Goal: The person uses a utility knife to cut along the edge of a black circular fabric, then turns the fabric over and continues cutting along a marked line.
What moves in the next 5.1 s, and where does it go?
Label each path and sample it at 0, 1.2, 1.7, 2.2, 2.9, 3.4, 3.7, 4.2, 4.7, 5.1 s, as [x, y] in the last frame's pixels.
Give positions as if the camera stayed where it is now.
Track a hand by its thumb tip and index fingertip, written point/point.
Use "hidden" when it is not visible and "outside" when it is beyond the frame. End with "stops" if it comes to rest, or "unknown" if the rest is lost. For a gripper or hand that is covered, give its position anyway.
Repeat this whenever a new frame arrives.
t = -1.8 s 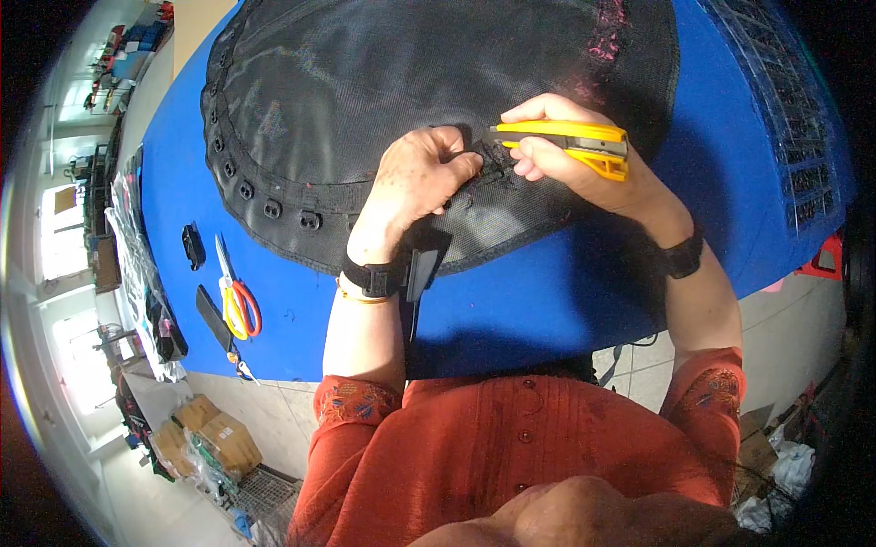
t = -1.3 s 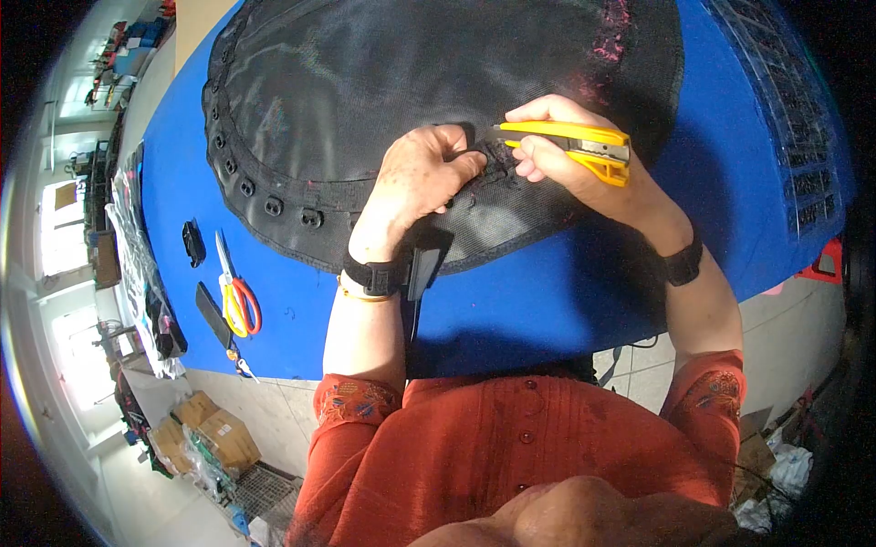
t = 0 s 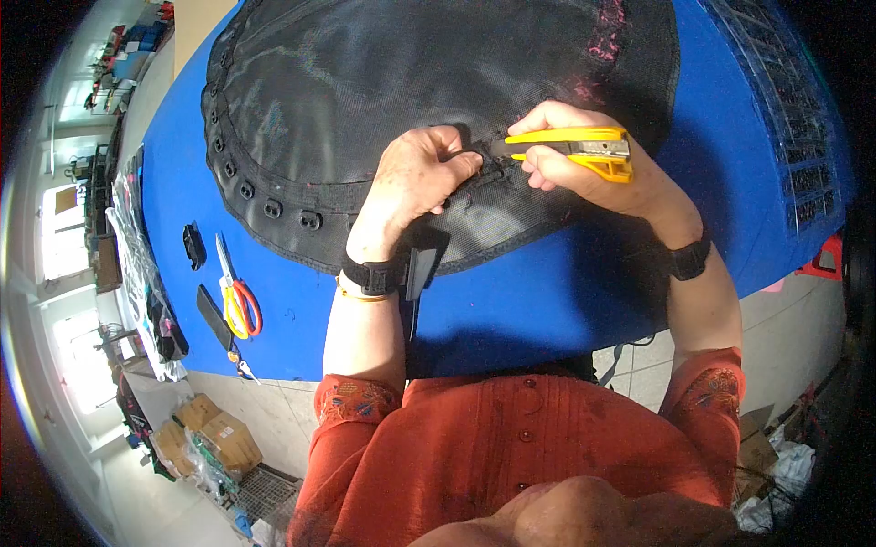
yellow utility knife: [572, 148] [569, 133] [562, 133] [569, 137] [580, 139] [580, 131] [568, 126] stops
right hand: [537, 160]/[519, 146] [531, 136]/[514, 123] [528, 139]/[510, 127] [534, 149]/[516, 139] [548, 157]/[526, 149] [547, 144]/[523, 133] [536, 131]/[514, 120] [534, 129]/[513, 116] [533, 131]/[512, 123] [537, 138]/[516, 132]

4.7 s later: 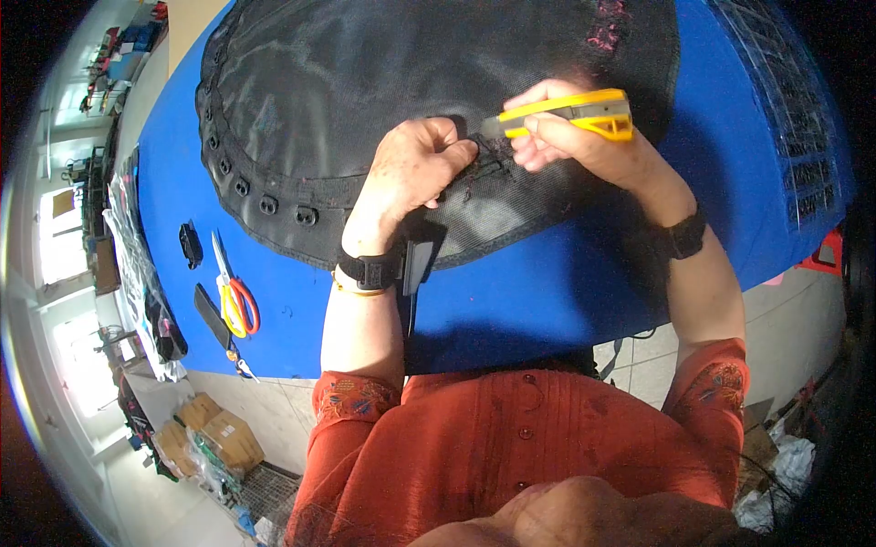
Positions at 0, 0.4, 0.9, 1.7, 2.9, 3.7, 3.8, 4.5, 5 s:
left hand: [473, 148]/[451, 170] [472, 147]/[453, 169] [472, 144]/[452, 168] [476, 152]/[449, 168] [475, 153]/[452, 169] [474, 152]/[453, 169] [474, 152]/[452, 168] [473, 152]/[452, 169] [462, 157]/[440, 142]
right hand: [532, 121]/[510, 114] [536, 129]/[515, 123] [540, 131]/[516, 126] [549, 133]/[522, 128] [531, 118]/[509, 110] [543, 130]/[518, 126] [546, 132]/[521, 128] [547, 135]/[525, 128] [544, 133]/[530, 140]

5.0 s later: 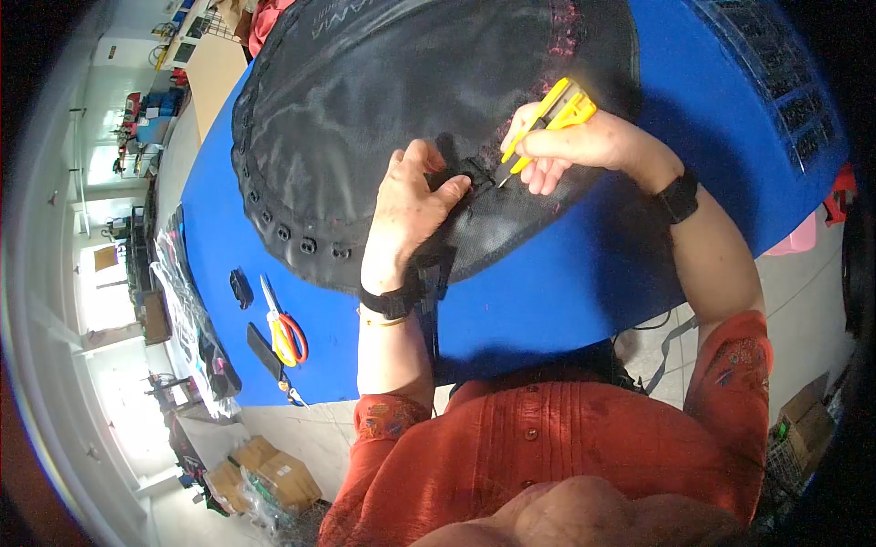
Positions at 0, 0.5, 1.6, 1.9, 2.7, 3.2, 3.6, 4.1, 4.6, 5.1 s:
left hand: [459, 180]/[437, 170] [483, 196]/[463, 173] [463, 184]/[455, 182] [463, 184]/[454, 180] [461, 182]/[453, 179] [461, 185]/[453, 181] [459, 182]/[452, 181] [467, 181]/[451, 179] [469, 173]/[450, 176] [468, 179]/[446, 186]
right hand: [514, 143]/[509, 152] [518, 133]/[506, 139] [510, 140]/[496, 138] [512, 151]/[496, 146] [518, 147]/[500, 147] [512, 148]/[495, 145] [515, 156]/[500, 156] [514, 139]/[494, 135] [504, 141]/[488, 137] [503, 140]/[486, 135]

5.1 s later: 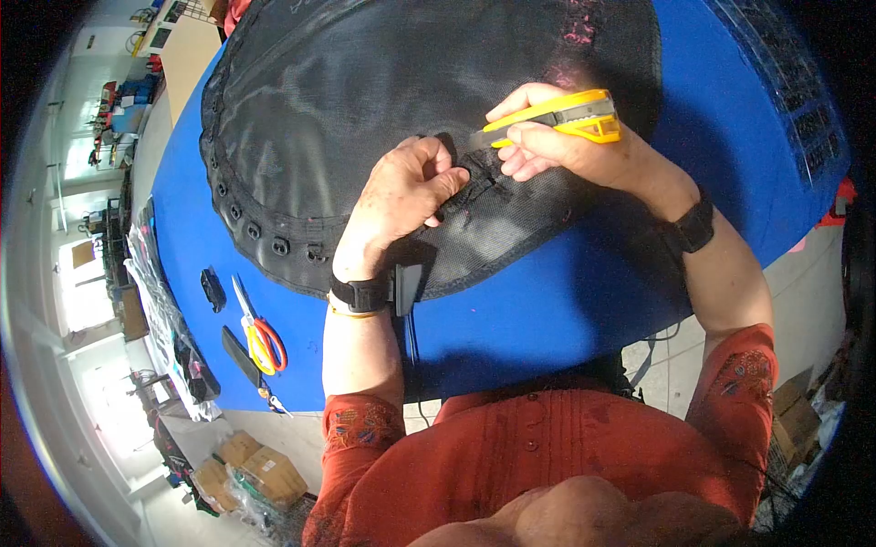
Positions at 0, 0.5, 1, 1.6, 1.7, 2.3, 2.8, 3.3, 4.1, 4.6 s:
yellow utility knife: [552, 120] [556, 120] [550, 126] [555, 133] [553, 134] [561, 135] [564, 131] [558, 129] [554, 137] [564, 139]
right hand: [515, 134]/[493, 126] [521, 137]/[500, 133] [513, 137]/[492, 128] [518, 151]/[497, 145] [518, 151]/[499, 145] [524, 158]/[507, 148] [528, 154]/[506, 144] [520, 144]/[498, 135] [517, 154]/[496, 145] [530, 164]/[509, 152]

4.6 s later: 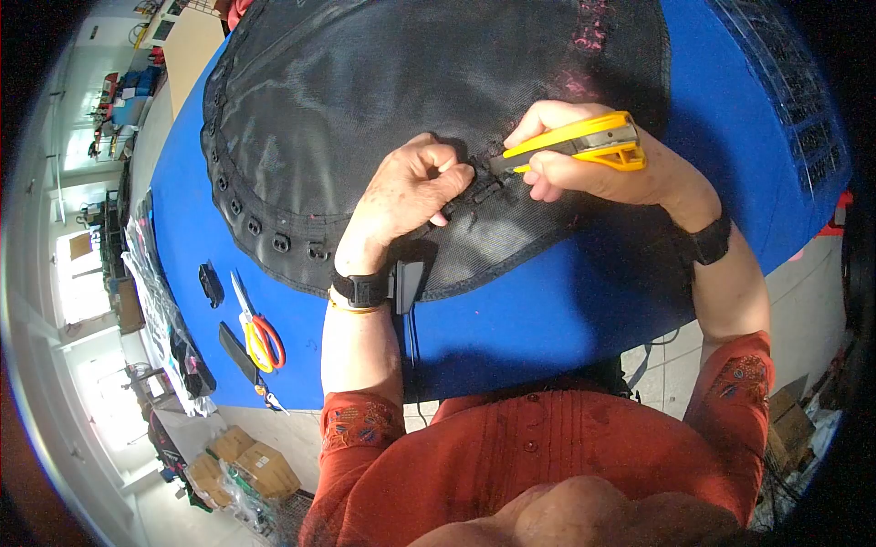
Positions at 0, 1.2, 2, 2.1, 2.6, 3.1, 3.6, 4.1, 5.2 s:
right hand: [538, 169]/[517, 156] [530, 167]/[510, 155] [542, 175]/[526, 166] [544, 173]/[527, 165] [525, 147]/[503, 137] [524, 158]/[502, 149] [532, 168]/[512, 155] [541, 177]/[523, 167] [542, 174]/[525, 165]

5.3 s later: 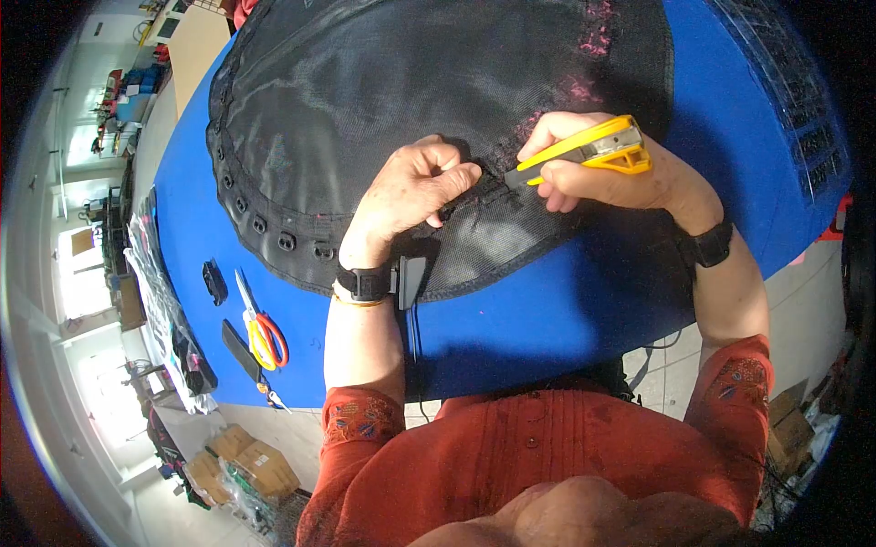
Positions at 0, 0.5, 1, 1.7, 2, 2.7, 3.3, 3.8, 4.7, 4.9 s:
yellow utility knife: [582, 152] [574, 138] [560, 149] [577, 158] [576, 147] [557, 151] [555, 156] [559, 159] [576, 158] [576, 157]
right hand: [547, 177]/[529, 167] [535, 159]/[518, 140] [524, 169]/[506, 147] [544, 186]/[524, 168] [542, 172]/[521, 156] [523, 162]/[501, 141] [523, 168]/[503, 148] [528, 182]/[514, 164] [543, 188]/[530, 173] [542, 188]/[529, 172]

